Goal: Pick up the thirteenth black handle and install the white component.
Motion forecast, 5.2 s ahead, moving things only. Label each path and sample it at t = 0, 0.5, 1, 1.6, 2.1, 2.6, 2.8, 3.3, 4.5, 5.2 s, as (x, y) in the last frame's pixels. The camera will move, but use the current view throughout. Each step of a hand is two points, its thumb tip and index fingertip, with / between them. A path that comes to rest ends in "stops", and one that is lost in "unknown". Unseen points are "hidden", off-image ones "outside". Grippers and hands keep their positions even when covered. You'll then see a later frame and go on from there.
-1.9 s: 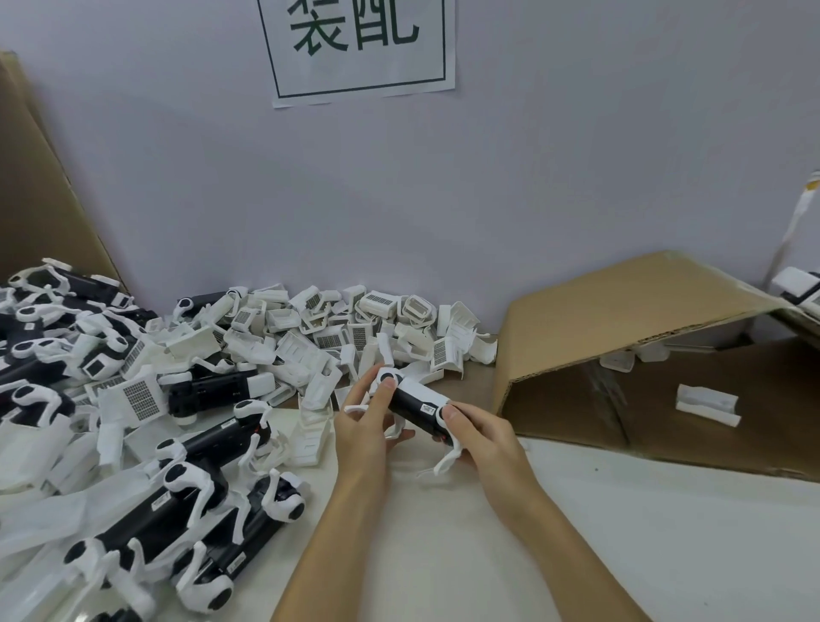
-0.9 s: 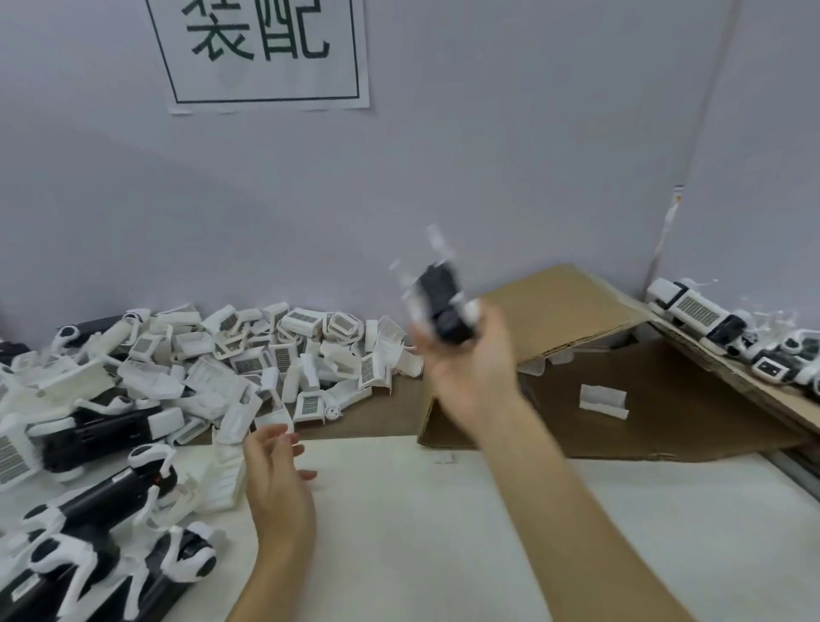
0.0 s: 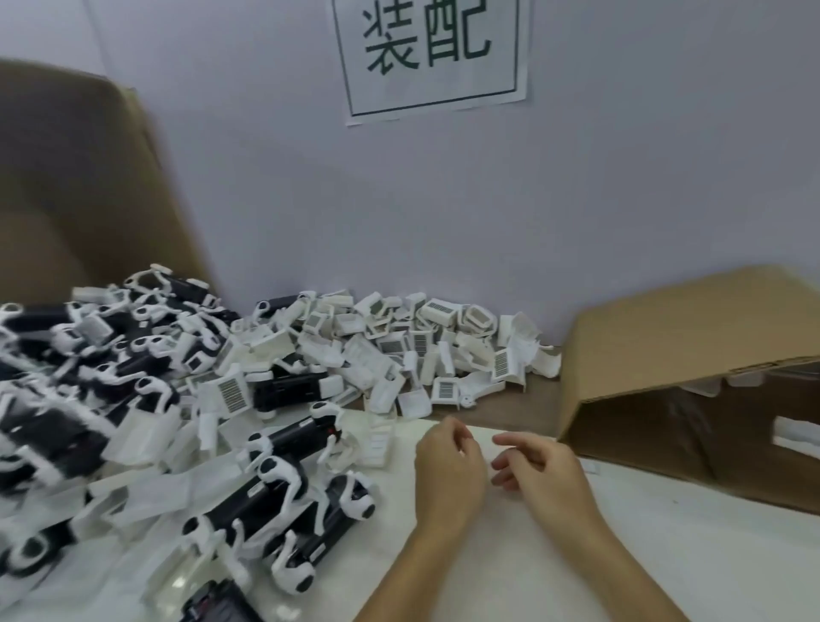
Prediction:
black handle with white arms: (299, 439) (299, 439) (314, 398) (493, 442) (527, 414) (474, 412) (485, 417) (489, 422) (438, 405) (452, 413)
left hand: (462, 436)/(472, 442) (314, 396)/(308, 386) (310, 412)/(311, 385) (484, 441)/(493, 415) (451, 429)/(462, 416) (477, 412)/(479, 403) (490, 421)/(492, 406) (494, 430)/(496, 410) (419, 408)/(429, 394) (437, 412)/(461, 409)
right hand: (515, 458)/(490, 444) (513, 458)/(486, 450) (510, 458)/(484, 451) (518, 421)/(480, 440) (508, 434)/(528, 396) (463, 460)/(505, 391) (463, 459)/(502, 402) (466, 468)/(481, 422) (491, 434)/(525, 388) (485, 459)/(471, 432)

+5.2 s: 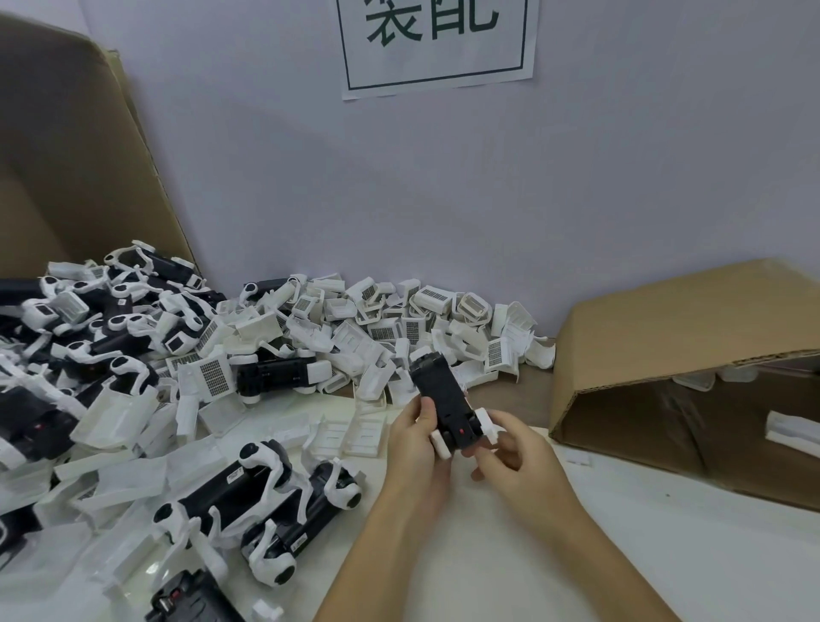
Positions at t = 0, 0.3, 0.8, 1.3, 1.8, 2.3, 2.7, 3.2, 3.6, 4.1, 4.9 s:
black handle with white arms: (446, 400) (469, 400) (466, 401) (473, 400) (474, 401) (476, 397) (486, 385) (454, 394) (425, 403) (451, 403) (353, 380)
white grille cover: (364, 436) (364, 436) (364, 436) (364, 436) (364, 436) (364, 436) (364, 436) (364, 436) (364, 436) (364, 436) (450, 427)
left hand: (429, 399)/(454, 397) (452, 400)/(468, 397) (451, 401)/(469, 394) (457, 402)/(474, 397) (457, 402)/(477, 399) (461, 397)/(473, 395) (465, 386)/(485, 394) (445, 394)/(462, 397) (424, 403)/(463, 398) (444, 395)/(448, 392) (340, 377)/(362, 379)
right hand: (477, 448)/(465, 420) (478, 437)/(477, 418) (484, 447)/(479, 424) (479, 436)/(483, 421) (487, 446)/(483, 424) (487, 438)/(490, 416) (491, 437)/(498, 408) (496, 430)/(486, 408) (526, 425)/(517, 402) (510, 429)/(495, 413) (382, 425)/(381, 432)

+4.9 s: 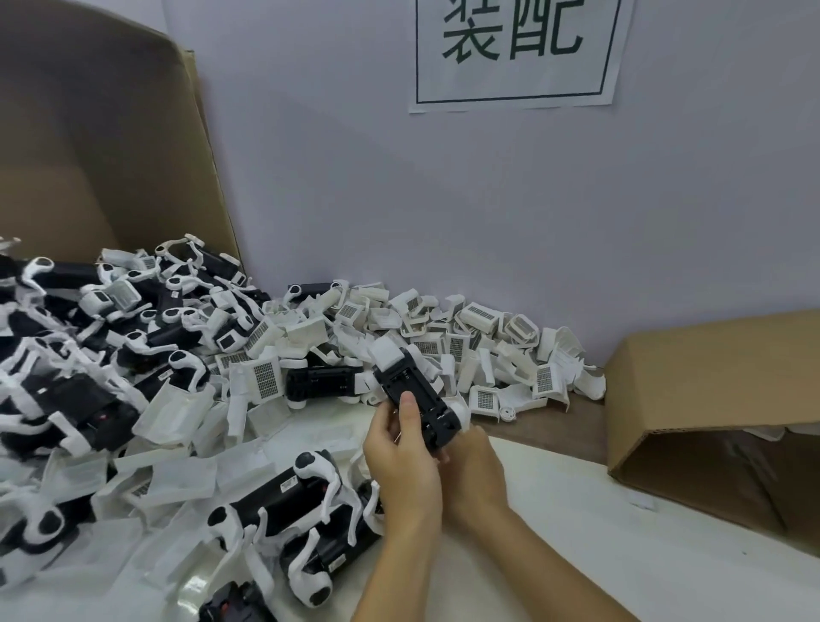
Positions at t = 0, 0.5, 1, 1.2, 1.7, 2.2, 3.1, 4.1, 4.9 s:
black handle with white arms: (415, 398) (452, 410) (500, 428) (507, 432) (522, 442) (533, 439) (514, 434) (514, 437) (525, 437)
white grille cover: (515, 456) (575, 456) (591, 458) (590, 456) (556, 440) (551, 450) (529, 440) (530, 442) (538, 445)
left hand: (402, 393)/(425, 398) (445, 406)/(464, 410) (497, 424)/(499, 417) (506, 429)/(503, 417) (510, 431)/(522, 418) (528, 435)/(528, 415) (502, 426)/(510, 418) (505, 427)/(511, 418) (513, 434)/(521, 412)
right hand: (433, 445)/(431, 452) (575, 446)/(568, 442) (590, 451)/(577, 414) (584, 442)/(578, 408) (538, 445)/(555, 408) (528, 454)/(548, 417) (559, 451)/(556, 440) (555, 452)/(557, 440) (565, 436)/(561, 422)

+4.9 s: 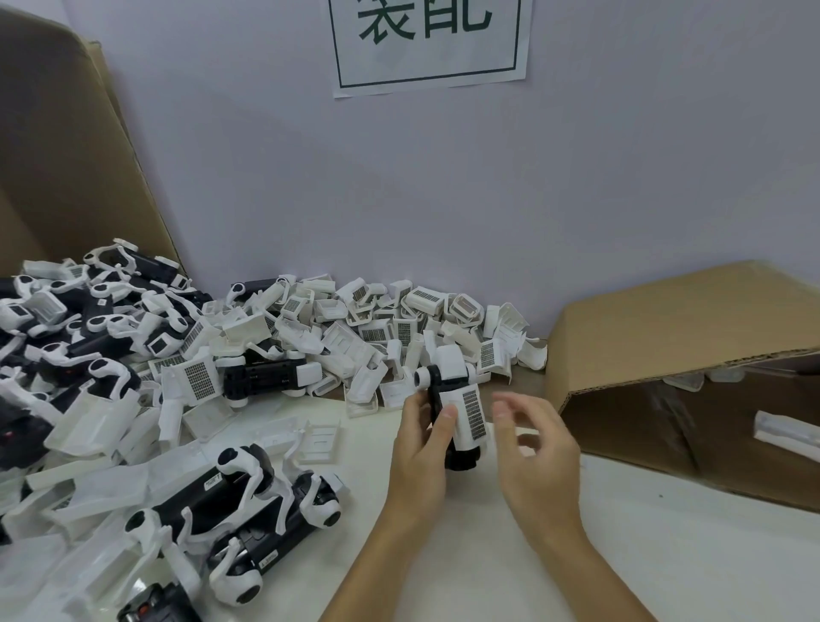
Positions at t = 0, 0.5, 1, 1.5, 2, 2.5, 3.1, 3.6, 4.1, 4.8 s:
black handle with white arms: (456, 410) (480, 412) (451, 416) (478, 428) (478, 429) (474, 420) (466, 403) (482, 388) (459, 411) (482, 409)
white grille cover: (464, 415) (486, 417) (449, 419) (476, 432) (478, 431) (474, 421) (467, 402) (485, 380) (466, 399) hidden
left hand: (444, 408)/(451, 386) (454, 416)/(470, 384) (449, 401)/(464, 399) (460, 401)/(487, 425) (462, 399)/(486, 428) (463, 405)/(485, 408) (466, 409)/(474, 393) (411, 391)/(429, 417) (427, 385)/(419, 368) (433, 382)/(442, 359)
right hand: (489, 405)/(486, 392) (466, 417)/(472, 406) (465, 415)/(451, 401) (479, 401)/(456, 419) (491, 400)/(457, 427) (485, 408)/(458, 407) (476, 411)/(468, 393) (507, 401)/(501, 390) (496, 405)/(481, 396) (507, 408)/(475, 420)

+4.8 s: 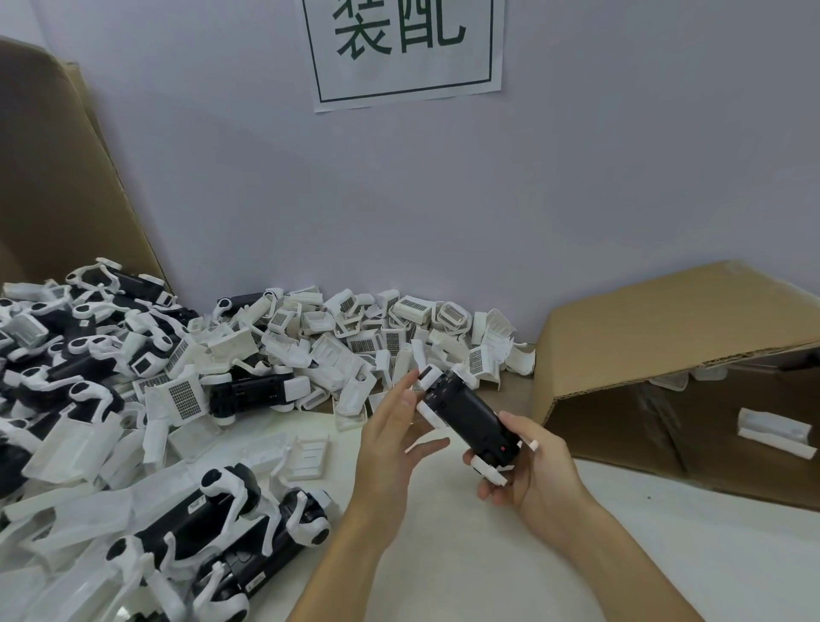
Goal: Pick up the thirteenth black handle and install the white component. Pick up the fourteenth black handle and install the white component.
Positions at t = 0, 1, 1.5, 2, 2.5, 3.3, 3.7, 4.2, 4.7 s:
black handle with white arms: (469, 418) (441, 431) (448, 425) (426, 426) (503, 332) hidden hidden hidden hidden
white grille cover: hidden (442, 430) (453, 417) (428, 416) hidden hidden hidden hidden hidden
black handle with white arms: (261, 554) (261, 554) (261, 554) (261, 554) (261, 554) (261, 554) (264, 559) (268, 566) (440, 396)
left hand: (418, 393)/(427, 370) (392, 410)/(392, 391) (417, 396)/(406, 383) (382, 385)/(381, 393) (345, 417)/(357, 389) (396, 435)/(414, 423) (411, 433)/(407, 430) (294, 548)/(310, 494) (436, 380)/(427, 338)
right hand: (494, 416)/(463, 429) (445, 454)/(459, 409) (481, 407)/(461, 438) (446, 431)/(442, 417) (534, 336)/(527, 326) (483, 445)/(458, 437) (482, 438)/(458, 436) (481, 438)/(457, 437) (446, 442)/(453, 395)

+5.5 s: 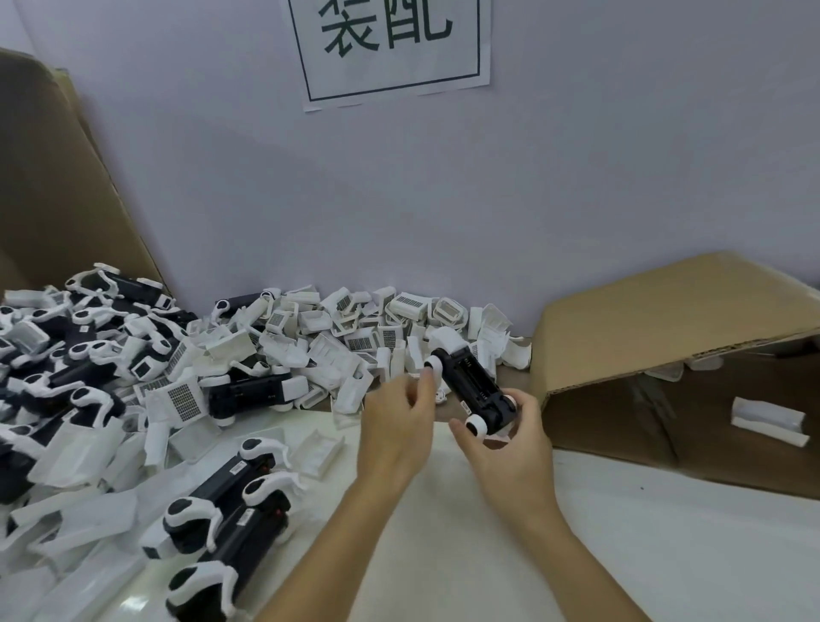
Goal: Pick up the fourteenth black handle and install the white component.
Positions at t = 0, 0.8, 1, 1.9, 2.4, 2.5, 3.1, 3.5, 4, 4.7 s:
black handle with white arms: (473, 386) (456, 403) (459, 400) (470, 428) (423, 395) (414, 392) (416, 407) (410, 401) (391, 410) (430, 400)
left hand: (426, 368)/(422, 405) (467, 394)/(469, 403) (471, 393)/(475, 403) (443, 448)/(454, 443) (437, 416)/(437, 404) (427, 409)/(428, 405) (415, 391)/(420, 391) (400, 381)/(416, 404) (410, 374)/(414, 393) (414, 381)/(438, 386)
right hand: (449, 421)/(490, 394) (439, 455)/(442, 428) (442, 450)/(450, 439) (449, 418)/(474, 386) (485, 415)/(484, 409) (478, 420)/(477, 422) (461, 432)/(451, 431) (476, 417)/(461, 428) (461, 423)/(457, 428) (438, 434)/(430, 425)

